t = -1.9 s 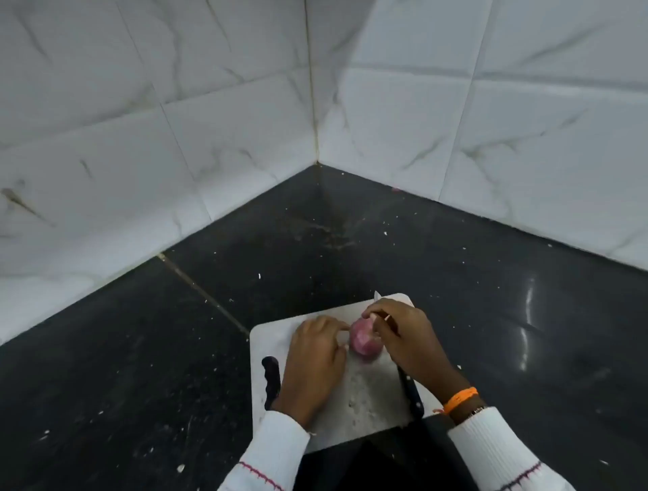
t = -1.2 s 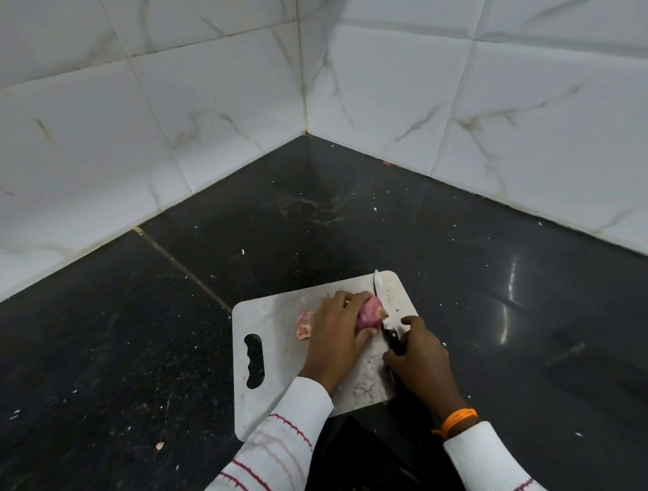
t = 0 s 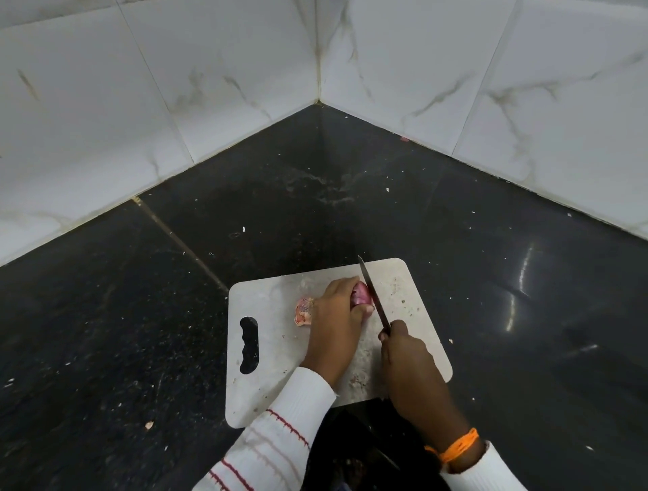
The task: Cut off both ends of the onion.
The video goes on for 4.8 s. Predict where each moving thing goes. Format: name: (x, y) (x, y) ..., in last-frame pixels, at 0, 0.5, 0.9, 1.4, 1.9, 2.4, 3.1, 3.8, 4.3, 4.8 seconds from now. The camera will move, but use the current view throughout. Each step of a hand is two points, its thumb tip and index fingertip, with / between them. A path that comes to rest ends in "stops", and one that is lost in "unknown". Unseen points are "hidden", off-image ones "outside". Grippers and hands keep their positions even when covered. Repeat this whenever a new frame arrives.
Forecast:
red onion: (358, 297) (360, 296) (359, 295) (356, 295) (360, 311) (361, 314) (366, 316) (372, 326) (357, 314) (350, 303)
black-handled knife: (384, 321) (376, 298) (377, 310) (376, 314) (397, 302) (401, 291) (413, 292) (401, 287) (402, 287) (391, 301)
left hand: (370, 295)/(357, 271) (370, 296)/(358, 272) (368, 294)/(356, 272) (366, 295)/(354, 271) (372, 319)/(355, 284) (372, 329)/(368, 287) (374, 326)/(365, 291) (390, 335)/(376, 309) (378, 310)/(351, 304) (362, 301)/(358, 280)
right hand: (383, 334)/(382, 342) (379, 317)/(378, 318) (380, 332)/(378, 328) (375, 332)/(375, 326) (392, 309)/(394, 314) (377, 306)/(382, 295) (381, 299)/(394, 297) (382, 297)/(385, 304) (388, 294)/(387, 301) (376, 309)/(371, 302)

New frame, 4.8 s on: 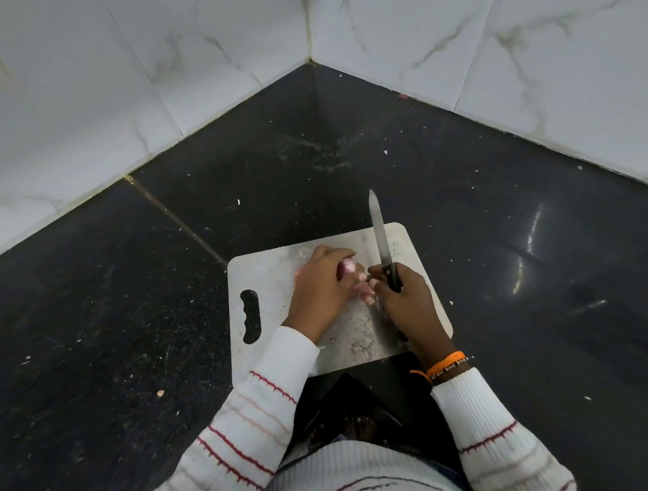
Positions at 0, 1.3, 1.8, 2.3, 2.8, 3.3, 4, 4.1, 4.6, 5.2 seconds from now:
red onion: (347, 270) (347, 270) (346, 271) (347, 268) (347, 273) (351, 272) (375, 282) (374, 282) (370, 285) (356, 265)
black-handled knife: (388, 265) (367, 282) (361, 269) (360, 265) (366, 271) (369, 267) (389, 276) (386, 276) (399, 277) (397, 257)
left hand: (358, 267)/(355, 247) (348, 273)/(340, 245) (344, 274)/(339, 246) (345, 269)/(340, 241) (353, 278)/(340, 248) (365, 283)/(347, 250) (381, 291)/(377, 264) (382, 291)/(377, 265) (382, 294)/(369, 257) (363, 256)/(356, 256)
right hand: (373, 275)/(369, 268) (363, 302)/(364, 285) (365, 293)/(364, 281) (357, 282)/(361, 272) (364, 280)/(365, 280) (368, 276)/(366, 268) (392, 309)/(395, 284) (391, 304)/(393, 287) (404, 297)/(405, 283) (405, 272)/(397, 250)

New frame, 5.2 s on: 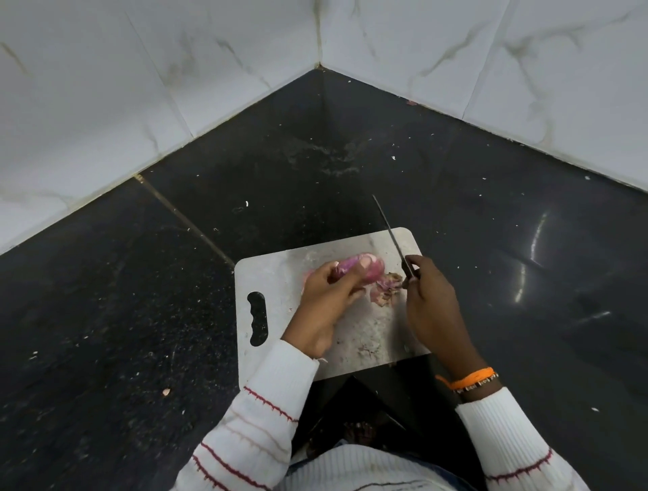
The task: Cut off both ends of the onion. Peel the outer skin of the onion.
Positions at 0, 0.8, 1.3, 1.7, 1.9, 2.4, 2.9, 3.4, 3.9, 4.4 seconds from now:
red onion: (362, 268) (340, 263) (346, 259) (346, 261) (353, 270) (358, 282) (354, 292) (358, 289) (354, 296) (365, 288)
black-handled knife: (404, 261) (374, 273) (364, 279) (419, 266) (410, 272) (414, 279) stops
left hand: (370, 259)/(362, 260) (360, 259)/(340, 248) (343, 237)/(358, 257) (339, 240)/(342, 255) (340, 245)/(347, 253) (355, 269)/(360, 249) (345, 264)/(351, 269) (359, 281)/(361, 257) (338, 270)/(340, 257) (349, 273)/(351, 264)
right hand: (411, 276)/(403, 254) (391, 279)/(371, 265) (369, 288)/(360, 279) (421, 293)/(422, 261) (389, 287)/(395, 247) (353, 286)/(354, 262) (346, 299)/(351, 274) (369, 277)/(357, 263) (363, 284)/(353, 269) (371, 280)/(364, 263)

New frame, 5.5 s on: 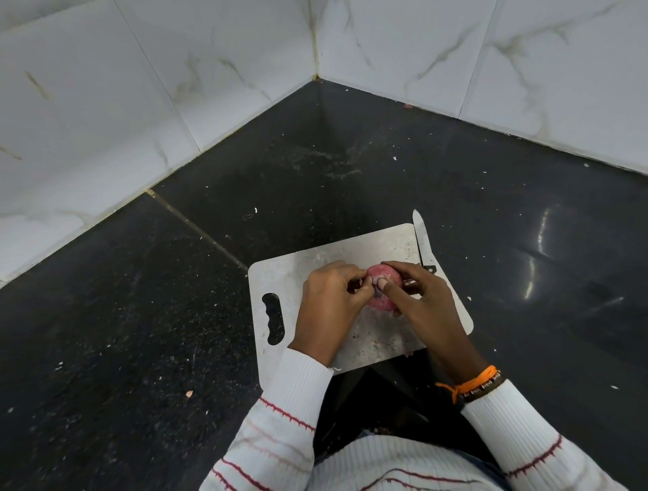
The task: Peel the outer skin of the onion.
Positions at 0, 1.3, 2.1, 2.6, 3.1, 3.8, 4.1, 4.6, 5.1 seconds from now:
red onion: (383, 288) (375, 280) (374, 287) (375, 282) (371, 278) (370, 284) (370, 286) (376, 287) (375, 281)
left hand: (372, 275)/(371, 274) (387, 296)/(370, 260) (390, 302)/(374, 263) (384, 296)/(368, 263) (369, 285)/(361, 264) (371, 280)/(363, 264) (372, 285)/(369, 267) (382, 291)/(375, 262) (377, 287)/(370, 261)
right hand: (379, 277)/(379, 260) (387, 278)/(390, 263) (386, 286)/(390, 277) (401, 275)/(398, 270) (401, 281)/(388, 268) (385, 280)/(384, 267) (390, 278)/(388, 272) (384, 280)/(384, 266) (400, 274)/(403, 269)

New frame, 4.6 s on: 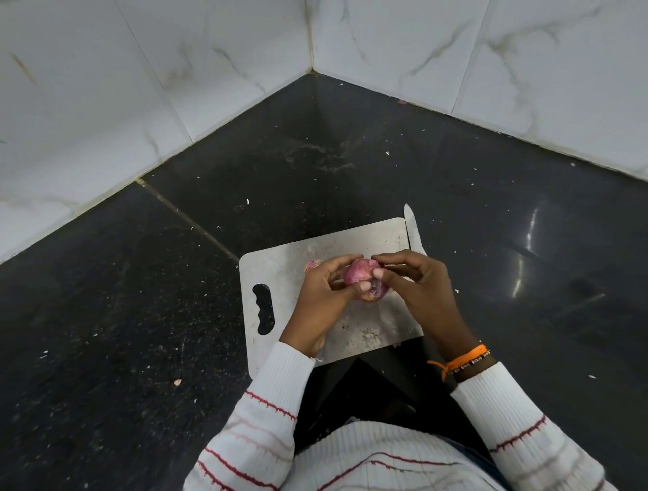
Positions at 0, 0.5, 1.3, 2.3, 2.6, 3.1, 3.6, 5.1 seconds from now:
red onion: (366, 278) (364, 272) (365, 270) (377, 266) (372, 270) (369, 275) stops
left hand: (371, 282)/(365, 254) (366, 278)/(359, 253) (380, 279)/(360, 249) (350, 254)/(342, 266) (375, 268)/(369, 250) (342, 264)/(348, 243) (352, 261)/(359, 248) (340, 259)/(344, 258)
right hand: (374, 272)/(373, 258) (389, 266)/(392, 261) (386, 263)/(385, 259) (390, 263)/(384, 248) (384, 269)/(372, 249) (379, 269)/(368, 255) (367, 274)/(358, 257) (382, 265)/(365, 259)

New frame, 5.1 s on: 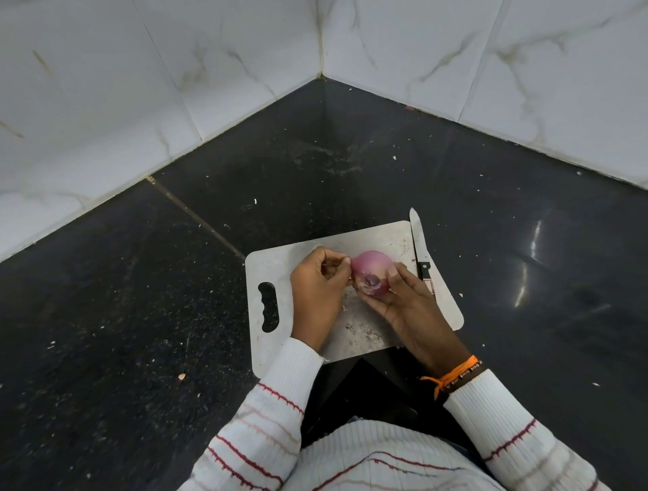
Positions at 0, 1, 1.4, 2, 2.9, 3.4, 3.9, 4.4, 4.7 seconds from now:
red onion: (373, 272) (380, 268) (386, 264) (378, 266) (393, 266) (385, 268) (374, 274) (381, 272) (373, 273)
strip of onion skin: hidden (346, 265) (350, 281) hidden hidden hidden hidden hidden hidden
left hand: (347, 258)/(351, 257) (337, 270)/(357, 256) (333, 281)/(359, 275) (371, 263)/(369, 243) (356, 276)/(374, 248) (381, 268)/(375, 242) (360, 256)/(369, 245) (391, 287)/(384, 249) (388, 284)/(375, 252)
right hand: (388, 266)/(371, 259) (396, 263)/(391, 255) (397, 265)/(392, 246) (372, 284)/(380, 251) (404, 257)/(384, 251) (399, 259)/(377, 256) (389, 262)/(378, 256) (399, 254)/(366, 269) (393, 257)/(380, 252)

